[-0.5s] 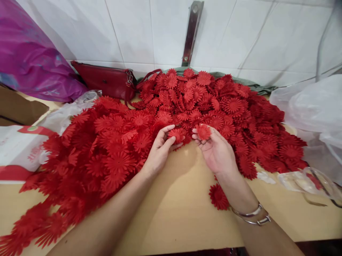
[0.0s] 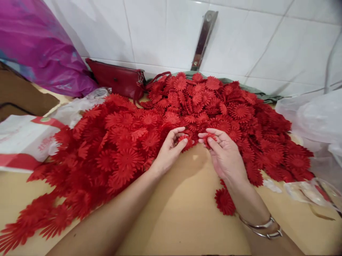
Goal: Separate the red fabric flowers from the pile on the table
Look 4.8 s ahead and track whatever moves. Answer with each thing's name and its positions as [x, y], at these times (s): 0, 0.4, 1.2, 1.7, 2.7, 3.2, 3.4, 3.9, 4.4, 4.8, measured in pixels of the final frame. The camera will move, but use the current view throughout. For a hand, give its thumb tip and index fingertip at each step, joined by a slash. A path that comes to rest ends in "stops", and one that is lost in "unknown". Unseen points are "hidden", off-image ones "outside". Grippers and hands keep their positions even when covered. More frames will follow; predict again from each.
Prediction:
small stack of red fabric flowers: [185, 142] [183, 140] [186, 142] [191, 142] [191, 139] [192, 141] [193, 143] [193, 145] [186, 138] [189, 141]
thin red fabric flower: hidden hidden hidden hidden [219, 132] [227, 131] hidden hidden hidden hidden
thin red fabric flower: hidden hidden hidden hidden hidden hidden hidden hidden [207, 134] [196, 142]
left hand: [188, 140]/[185, 130] [187, 139]/[186, 132] [189, 147]/[188, 131] [192, 149]/[189, 138] [189, 140]/[182, 137] [192, 142]/[186, 139] [195, 145]/[189, 141] [197, 145]/[191, 143] [188, 139]/[182, 138] [198, 149]/[185, 140]
right hand: [206, 137]/[207, 132] [192, 139]/[182, 130] [202, 148]/[201, 147] [199, 144]/[197, 145] [227, 126]/[213, 129] [221, 133]/[219, 123] [191, 151]/[196, 123] [199, 142]/[198, 144] [217, 132]/[215, 131] [200, 140]/[200, 139]

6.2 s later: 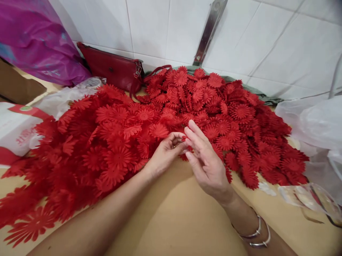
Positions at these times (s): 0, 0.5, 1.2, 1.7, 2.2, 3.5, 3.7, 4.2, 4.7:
small stack of red fabric flowers: [187, 144] [190, 145] [186, 138] [189, 141] [187, 140] [191, 143] [211, 166] [215, 170] [218, 177]
thick dark red fabric flower: [203, 172] [203, 172] [203, 172] [203, 172] [203, 172] [203, 172] [203, 172] [210, 178] [218, 185]
thin red fabric flower: hidden hidden [217, 132] [231, 126] [160, 143] [167, 145] [181, 161] hidden hidden
thin red fabric flower: hidden hidden hidden hidden hidden [206, 135] [216, 133] [215, 133] [210, 130]
left hand: [192, 143]/[187, 139] [195, 149]/[190, 142] [185, 139]/[179, 134] [189, 143]/[184, 139] [190, 143]/[185, 140] [194, 148]/[191, 143] [208, 166]/[205, 163] [208, 164]/[205, 159] [222, 182]/[214, 178]
right hand: [192, 151]/[191, 128] [196, 143]/[194, 144] [231, 128]/[213, 129] [231, 135]/[226, 119] [194, 143]/[193, 141] [213, 132]/[220, 127] [221, 131]/[228, 127] [218, 130]/[223, 125] [212, 133]/[218, 131]

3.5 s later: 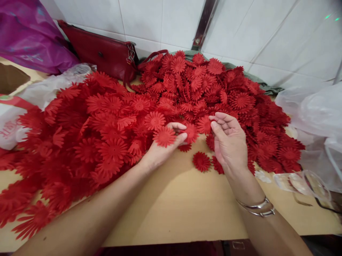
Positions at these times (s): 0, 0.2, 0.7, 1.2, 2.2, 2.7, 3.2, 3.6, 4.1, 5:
small stack of red fabric flowers: [189, 133] [209, 156] [214, 159] [216, 166] [195, 143] [190, 135] [187, 133] [188, 132] [188, 135] [190, 137]
thick dark red fabric flower: [201, 161] [201, 161] [209, 168] [217, 174] [202, 162] stops
thin red fabric flower: [165, 136] [178, 152] hidden hidden hidden hidden hidden hidden hidden hidden
thin red fabric flower: [205, 124] [215, 122] [214, 122] [209, 120] [229, 113] hidden hidden hidden hidden hidden
left hand: [192, 138]/[189, 133] [206, 156]/[204, 153] [207, 153]/[203, 149] [220, 171]/[212, 167] [196, 145]/[198, 147] [192, 140]/[192, 129] [192, 138]/[186, 126] [193, 139]/[187, 128] [192, 138]/[184, 127] [190, 138]/[184, 129]
right hand: [212, 122]/[219, 116] [220, 120]/[227, 115] [218, 120]/[222, 114] [211, 122]/[217, 120] [235, 117]/[232, 116] [197, 134]/[196, 127] [191, 137]/[188, 136] [195, 133]/[193, 137] [194, 133]/[194, 139] [228, 116]/[231, 120]

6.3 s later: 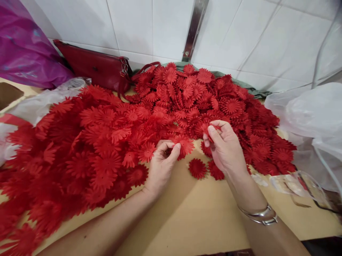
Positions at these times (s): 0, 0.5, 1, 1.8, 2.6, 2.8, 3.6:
small stack of red fabric flowers: [183, 146] [185, 146] [195, 167] [177, 137] [172, 140] [173, 140] [178, 137]
thin red fabric flower: [207, 129] [195, 142] hidden hidden hidden hidden hidden
thin red fabric flower: hidden hidden hidden hidden [199, 124] [199, 126] [186, 137]
left hand: [179, 145]/[178, 153] [182, 147]/[182, 152] [204, 169]/[210, 170] [179, 142]/[171, 134] [173, 142]/[171, 133] [170, 142]/[173, 135] [180, 142]/[179, 141]
right hand: [209, 126]/[211, 127] [187, 142]/[187, 139] unknown

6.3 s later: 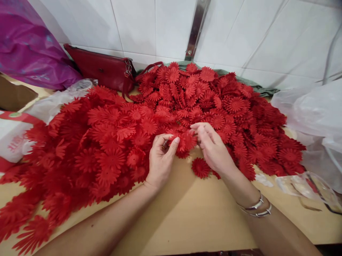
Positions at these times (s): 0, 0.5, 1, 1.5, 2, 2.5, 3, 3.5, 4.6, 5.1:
small stack of red fabric flowers: [179, 142] [184, 150] [179, 142] [180, 136] [197, 131] [197, 131] [190, 140] [205, 130] [175, 135] [195, 130]
thin red fabric flower: [189, 139] [177, 165] hidden hidden hidden hidden hidden hidden hidden hidden
left hand: [178, 139]/[176, 139] [193, 152]/[198, 151] [187, 143]/[183, 136] [185, 141]/[175, 133] [184, 141]/[175, 132] [178, 139]/[180, 133] [189, 144]/[187, 141] [182, 139]/[177, 142] [181, 139]/[172, 132] [183, 140]/[174, 133]
right hand: [195, 130]/[191, 129] [188, 143]/[185, 119] [187, 146]/[180, 142] [182, 146]/[184, 135] [202, 127]/[206, 129] [199, 126]/[199, 126] [187, 137]/[193, 143] [206, 122]/[209, 134] [179, 140]/[179, 137] [198, 126]/[201, 131]

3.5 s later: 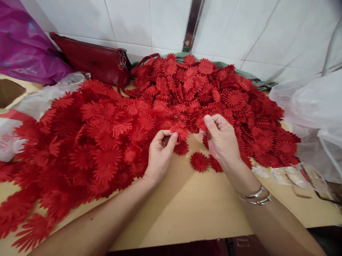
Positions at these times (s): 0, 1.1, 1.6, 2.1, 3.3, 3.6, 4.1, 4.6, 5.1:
small stack of red fabric flowers: [203, 124] [173, 130] [193, 124] [197, 121] [195, 141] [196, 127] [185, 132] [182, 136] [188, 136]
thin red fabric flower: hidden hidden [176, 130] [177, 129] [181, 134] [155, 126] hidden hidden hidden
left hand: [179, 134]/[175, 137] [179, 134]/[169, 127] [181, 134]/[172, 128] [180, 135]/[172, 126] [179, 138]/[181, 134] [162, 133]/[155, 117] [188, 143]/[183, 126] [178, 136]/[180, 134] [178, 136]/[179, 131]
right hand: [204, 116]/[207, 128] [177, 135]/[176, 132] [196, 120]/[199, 125] [197, 118]/[198, 115] [189, 130]/[194, 137] [202, 113]/[191, 120] [190, 126]/[181, 125] [185, 138]/[180, 131] [184, 135]/[182, 133]

